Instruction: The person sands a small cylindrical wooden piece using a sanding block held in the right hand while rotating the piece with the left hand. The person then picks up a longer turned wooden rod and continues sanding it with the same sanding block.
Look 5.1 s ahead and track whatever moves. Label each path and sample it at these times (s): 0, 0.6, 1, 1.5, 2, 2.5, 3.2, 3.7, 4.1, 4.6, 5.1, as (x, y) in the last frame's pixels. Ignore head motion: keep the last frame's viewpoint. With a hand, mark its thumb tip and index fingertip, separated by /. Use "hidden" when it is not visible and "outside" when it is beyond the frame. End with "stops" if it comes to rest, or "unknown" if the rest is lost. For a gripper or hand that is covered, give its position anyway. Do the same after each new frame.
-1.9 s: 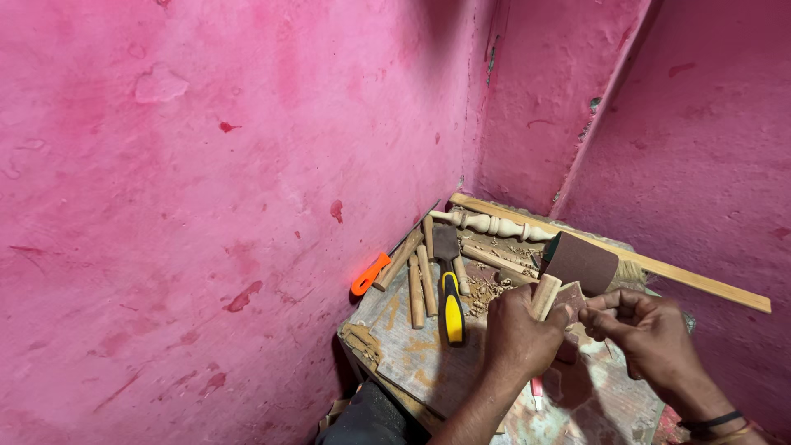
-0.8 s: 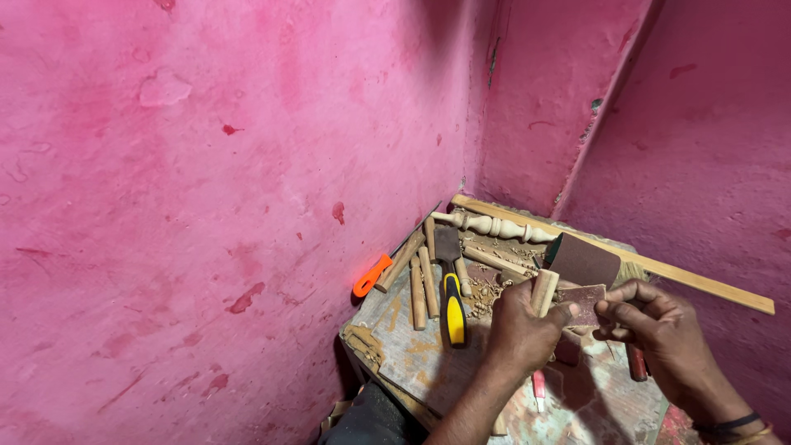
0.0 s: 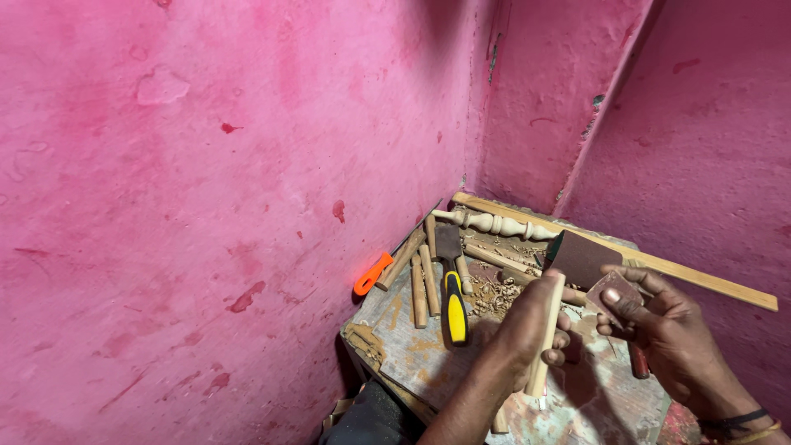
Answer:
short pale wooden dowel: (545, 333) (564, 328) (572, 328) (566, 329) (561, 325) (558, 326) (552, 319) (560, 327) (562, 328) (552, 320) (554, 318)
small brown folded sandpaper: (612, 295) (607, 297) (617, 291) (602, 291) (585, 309) (593, 284) (575, 306) (596, 278) (596, 280) (575, 310) (579, 300)
left hand: (549, 275)/(574, 295) (563, 280)/(592, 294) (575, 283)/(591, 264) (563, 283)/(588, 273) (558, 279)/(578, 267) (557, 278)/(579, 264) (549, 277)/(567, 263) (561, 282)/(581, 268) (549, 272)/(580, 273) (530, 262)/(565, 260) (546, 277)/(566, 267)
right hand: (617, 295)/(607, 276) (599, 304)/(599, 268) (609, 295)/(625, 278) (596, 292)/(610, 280) (578, 312)/(592, 300) (587, 299)/(598, 286) (570, 309)/(582, 290) (590, 297)/(601, 278) (593, 299)/(606, 282) (568, 313)/(582, 288) (575, 307)/(587, 300)

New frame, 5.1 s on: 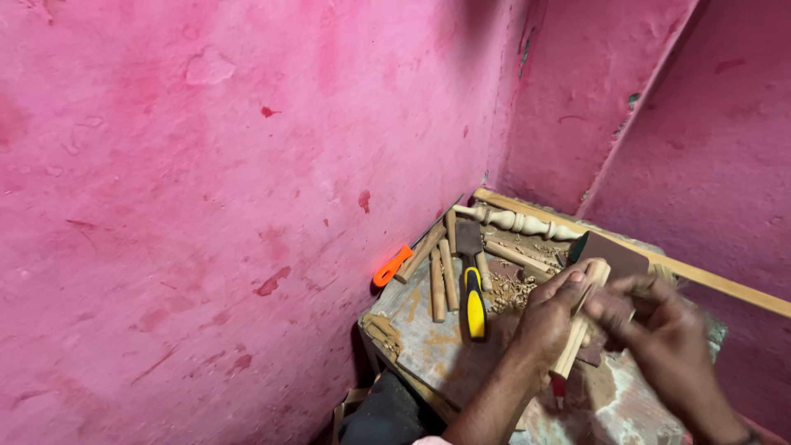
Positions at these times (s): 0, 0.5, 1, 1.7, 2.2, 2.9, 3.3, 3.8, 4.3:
small brown folded sandpaper: (604, 303) (621, 278) (627, 285) (622, 271) (615, 291) (622, 278) (622, 274) (605, 318) (608, 296)
left hand: (573, 278)/(593, 269) (586, 280)/(607, 272) (592, 281)/(611, 268) (582, 280)/(599, 268) (577, 283)/(603, 279) (586, 283)/(606, 279) (583, 284)/(606, 281) (577, 267)/(601, 262) (584, 265)/(604, 260)
right hand: (601, 310)/(612, 304) (620, 293)/(630, 279) (623, 302)/(635, 292) (616, 289)/(623, 273) (611, 303)/(625, 291) (620, 292)/(630, 280) (620, 288)/(629, 279) (601, 314)/(610, 301) (605, 306)/(615, 293)

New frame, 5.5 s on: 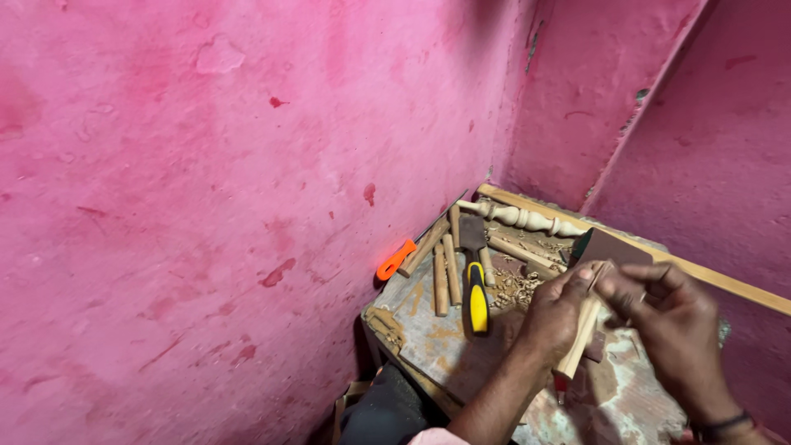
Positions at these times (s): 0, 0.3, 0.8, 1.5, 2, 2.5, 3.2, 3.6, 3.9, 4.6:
small brown folded sandpaper: (613, 279) (602, 310) (625, 275) (618, 278) (620, 285) (600, 321) (606, 314) (602, 319) (618, 298) (630, 275)
right hand: (610, 295)/(617, 285) (604, 312)/(611, 300) (619, 287)/(626, 274) (612, 296)/(621, 286) (618, 293)/(624, 283) (598, 315)/(606, 298) (605, 310)/(615, 301) (597, 313)/(607, 300) (616, 301)/(627, 289) (620, 294)/(632, 280)

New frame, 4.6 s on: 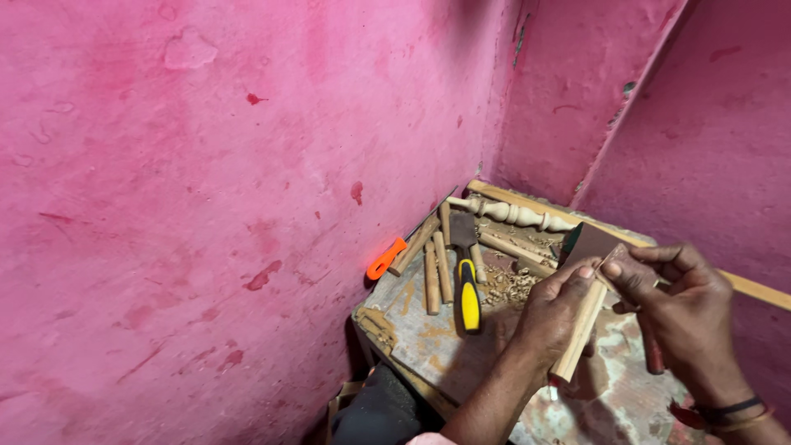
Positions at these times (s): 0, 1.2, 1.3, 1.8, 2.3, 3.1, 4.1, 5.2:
short pale wooden dowel: (582, 323) (571, 315) (570, 309) (576, 316) stops
small brown folded sandpaper: (624, 266) (603, 288) (592, 316) (611, 279) (597, 306) (613, 278) (611, 306) (618, 277)
left hand: (583, 273)/(596, 266) (572, 265)/(589, 263) (572, 252)/(591, 249) (580, 258)/(605, 256) (573, 263)/(595, 256) (582, 270)/(601, 265) (586, 264)/(605, 256) (578, 268)/(602, 282)
right hand: (615, 285)/(626, 271) (599, 302)/(610, 287) (586, 312)/(596, 294) (603, 298)/(611, 280) (592, 300)/(599, 286) (605, 295)/(617, 280) (606, 298)/(617, 280) (609, 289)/(619, 279)

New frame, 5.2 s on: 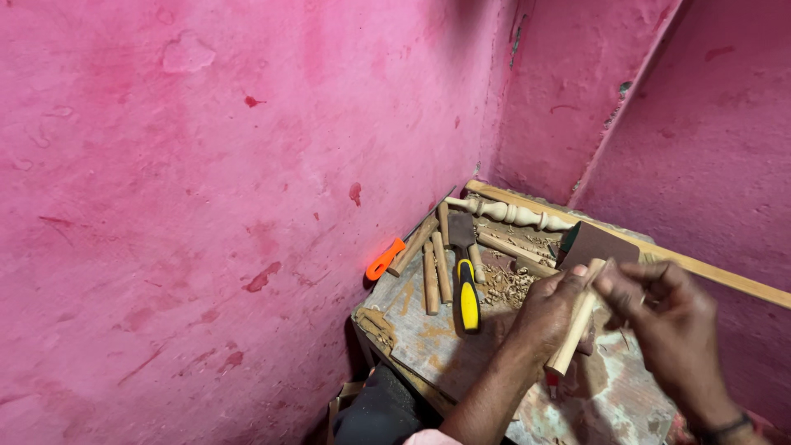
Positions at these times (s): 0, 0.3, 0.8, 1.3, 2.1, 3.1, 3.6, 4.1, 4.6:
short pale wooden dowel: (577, 318) (576, 327) (571, 326) (576, 319) (582, 324) (575, 317) (586, 319) (577, 336) (568, 319)
small brown folded sandpaper: (614, 279) (618, 271) (605, 299) (604, 302) (617, 277) (602, 310) (610, 296) (611, 281) (589, 307)
left hand: (575, 270)/(599, 285) (579, 276)/(599, 288) (573, 273)/(594, 278) (580, 266)/(594, 257) (584, 276)/(602, 273) (570, 263)/(601, 270) (581, 272)/(606, 287) (582, 275)/(604, 301) (569, 268)/(605, 273)
right hand: (606, 292)/(616, 281) (609, 281)/(618, 267) (599, 301)/(612, 293) (596, 303)/(603, 288) (609, 296)/(619, 278) (601, 308)/(605, 298) (607, 302)/(613, 288) (613, 295)/(619, 279) (590, 316)/(594, 303)

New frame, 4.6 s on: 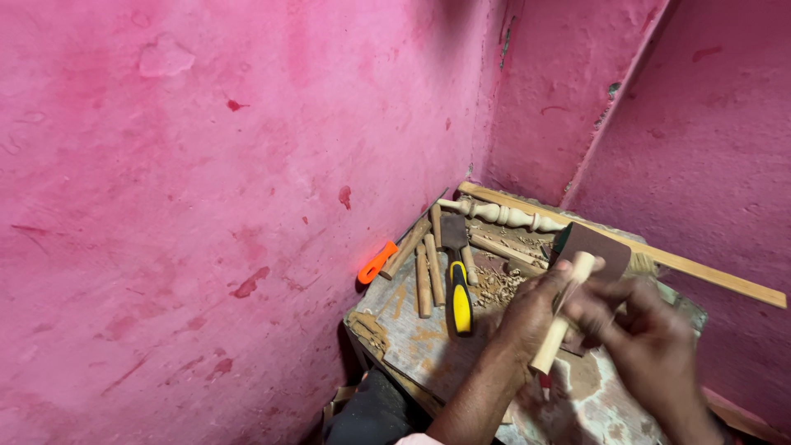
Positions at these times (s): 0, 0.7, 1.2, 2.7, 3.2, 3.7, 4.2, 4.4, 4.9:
short pale wooden dowel: (561, 314) (573, 331) (585, 320) (537, 298) (557, 318) (572, 334) (566, 318) (568, 333) (570, 324)
small brown folded sandpaper: (581, 302) (611, 264) (646, 266) (631, 286) (581, 311) (608, 278) (586, 307) (609, 274) (593, 300)
left hand: (560, 263)/(597, 268) (580, 269)/(603, 292) (584, 270)/(617, 281) (534, 242)/(563, 241) (567, 267)/(582, 262) (577, 278)/(594, 279) (568, 270)/(588, 261) stops
right hand: (582, 310)/(587, 298) (608, 272)/(615, 260) (671, 258)/(664, 252) (637, 298)/(631, 262) (589, 328)/(585, 286) (609, 299)/(610, 272) (586, 307)/(593, 272) (608, 290)/(610, 260) (607, 305)/(597, 287)

